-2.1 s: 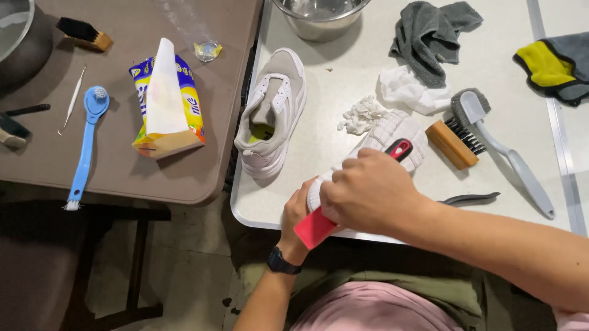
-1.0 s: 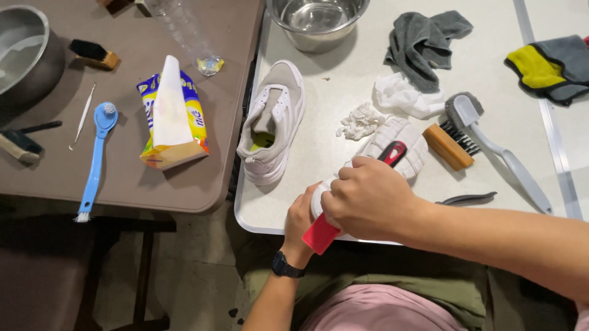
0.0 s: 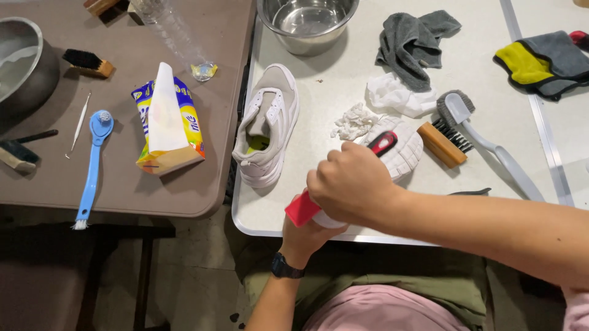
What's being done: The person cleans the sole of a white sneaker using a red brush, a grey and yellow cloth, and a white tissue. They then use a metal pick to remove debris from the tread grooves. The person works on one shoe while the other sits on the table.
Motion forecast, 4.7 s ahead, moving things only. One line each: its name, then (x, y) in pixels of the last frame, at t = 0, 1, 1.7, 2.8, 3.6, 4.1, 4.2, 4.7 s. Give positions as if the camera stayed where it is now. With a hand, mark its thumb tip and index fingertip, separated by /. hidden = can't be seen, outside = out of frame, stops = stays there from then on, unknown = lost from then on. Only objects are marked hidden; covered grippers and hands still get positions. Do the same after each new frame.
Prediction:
white sneaker: (387, 162) (354, 171) (361, 177) stops
red brush with black grip: (338, 181) (392, 173) (451, 133) (462, 158) (473, 164) stops
dark grey cloth: (412, 46) (412, 46) (412, 46) (412, 46) (412, 46) (412, 46) (412, 46) (450, 24)
left hand: (347, 224)/(321, 198) (345, 221)/(322, 191) (346, 222)/(318, 189) stops
right hand: (320, 188)/(331, 186) (376, 170)/(398, 175) (441, 117)/(453, 139) (450, 166)/(453, 152) (469, 99)/(480, 79) (455, 59)/(478, 35) (420, 52)/(442, 19) (452, 18)/(464, 23)

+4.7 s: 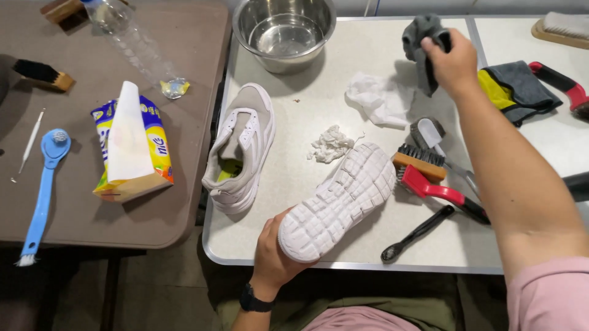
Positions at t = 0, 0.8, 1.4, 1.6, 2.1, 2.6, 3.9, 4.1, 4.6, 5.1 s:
white sneaker: (338, 202) (338, 202) (325, 207) (340, 192) (339, 200) (322, 204) (335, 199) (335, 201) (331, 201) (324, 210)
dark grey cloth: (424, 48) (405, 90) stops
grey and yellow cloth: (515, 91) (519, 70) (355, 166) (327, 211) (407, 228) (356, 159) (378, 249) (464, 145) (375, 194) (362, 178)
left hand: (323, 254)/(295, 208) (321, 252)/(292, 209) (324, 246)/(293, 210) (321, 246)/(293, 212) (323, 252)/(294, 209) (315, 249)/(285, 216) (319, 248)/(292, 212) stops
right hand: (426, 42)/(437, 47) (554, 51)/(545, 65) (358, 188)/(343, 158) (331, 237)/(311, 209) (425, 223)/(429, 187) (349, 175)/(343, 147) (375, 225)/(379, 219) (459, 148)/(464, 155) (405, 203)/(378, 184) (374, 203)/(348, 166)

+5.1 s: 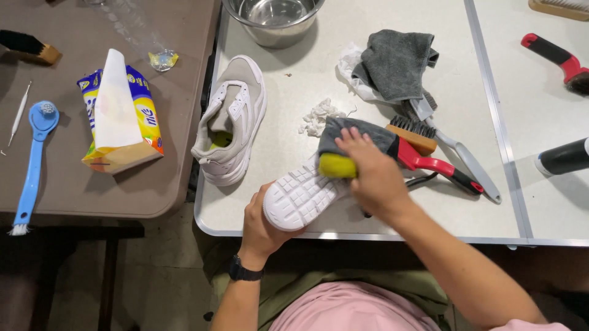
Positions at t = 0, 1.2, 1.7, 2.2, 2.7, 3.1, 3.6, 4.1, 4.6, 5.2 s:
white sneaker: (313, 182) (336, 157) (318, 175) (328, 176) (331, 181) (329, 181) (310, 189) (322, 176) (325, 172) (316, 183)
grey and yellow cloth: (350, 147) (311, 198) (416, 169) (552, 55) (457, 97) stops
white tissue: (352, 71) (352, 71) (352, 71) (352, 71) (353, 70) (410, 45) (332, 170) (294, 176) (291, 193) (337, 215)
left hand: (308, 222)/(283, 185) (301, 212)/(287, 190) (308, 225)/(284, 182) (313, 224)/(287, 182) (311, 227)/(290, 184) (308, 227)/(290, 183) (306, 224)/(288, 182) (310, 224)/(288, 182) (311, 224)/(289, 184) (304, 226)/(285, 182)
right hand: (362, 175)/(336, 137) (304, 219)/(281, 201) (436, 167)/(452, 158) (567, 51)/outside (364, 102)/(369, 97) (457, 25)/(456, 30) (348, 170)/(327, 127) (307, 188)/(287, 181) (294, 200)/(283, 198) (313, 241)/(288, 223)

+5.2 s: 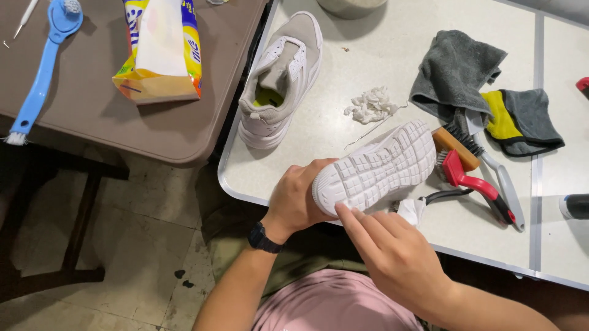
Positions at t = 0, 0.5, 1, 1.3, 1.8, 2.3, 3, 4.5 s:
white sneaker: (375, 171) (376, 171) (369, 171) (380, 162) (362, 174) (367, 168) (374, 174) (368, 168)
white tissue: (410, 211) (393, 207) (369, 186) (343, 168) (344, 171) (345, 174) (383, 198) (340, 172)
right hand: (364, 231)/(343, 206) (379, 193)/(376, 179) (358, 175)/(354, 165) (345, 170)/(339, 167) (348, 183)/(354, 189) (355, 190)/(346, 188) (354, 231)/(338, 220) (349, 187)/(350, 187)

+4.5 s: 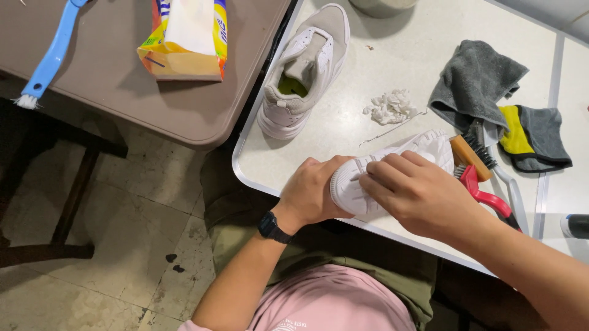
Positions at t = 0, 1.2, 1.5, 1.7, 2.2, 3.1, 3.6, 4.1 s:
white sneaker: (387, 167) (398, 171) (404, 169) (402, 171) (392, 175) (399, 177) stops
white tissue: (365, 167) (364, 189) (366, 179) (385, 180) (414, 149) (463, 131) (421, 171) (438, 187)
left hand: (357, 208)/(356, 162) (360, 209)/(362, 164) (364, 212)/(358, 163) (365, 209)/(362, 162) (364, 214)/(359, 163) (368, 215)/(361, 166) (368, 213)/(359, 165) (362, 211)/(358, 164)
right hand: (370, 184)/(370, 184) (378, 222)/(356, 213) (382, 195)/(365, 185) (411, 186)/(395, 190) (418, 168)/(410, 158) (450, 149)/(448, 138) (411, 190)/(401, 178) (440, 210)/(440, 204)

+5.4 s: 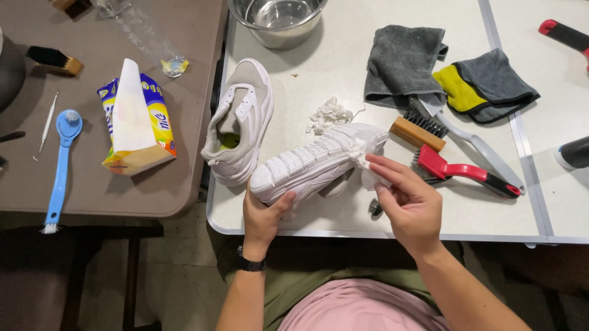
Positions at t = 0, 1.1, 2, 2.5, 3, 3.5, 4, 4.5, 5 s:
white sneaker: (315, 165) (312, 164) (323, 172) (325, 170) (329, 173) (332, 170) (329, 166) (328, 167) (333, 176)
white tissue: (369, 161) (302, 152) (321, 156) (320, 165) (326, 170) (336, 173) (336, 168) (350, 154) (334, 169)
left hand: (300, 194)/(270, 165) (302, 202)/(258, 157) (310, 214)/(267, 164) (313, 216)/(265, 163) (318, 221)/(274, 170) (316, 220)/(278, 167) (315, 211)/(291, 181) (315, 208)/(289, 185) (321, 223)/(296, 175)
right hand: (377, 182)/(372, 166) (310, 170)/(299, 161) (335, 161)/(326, 151) (331, 170)/(326, 164) (331, 184)/(325, 177) (338, 192)/(331, 191) (334, 188)/(327, 192) (359, 169)/(350, 166) (344, 182)/(333, 180)

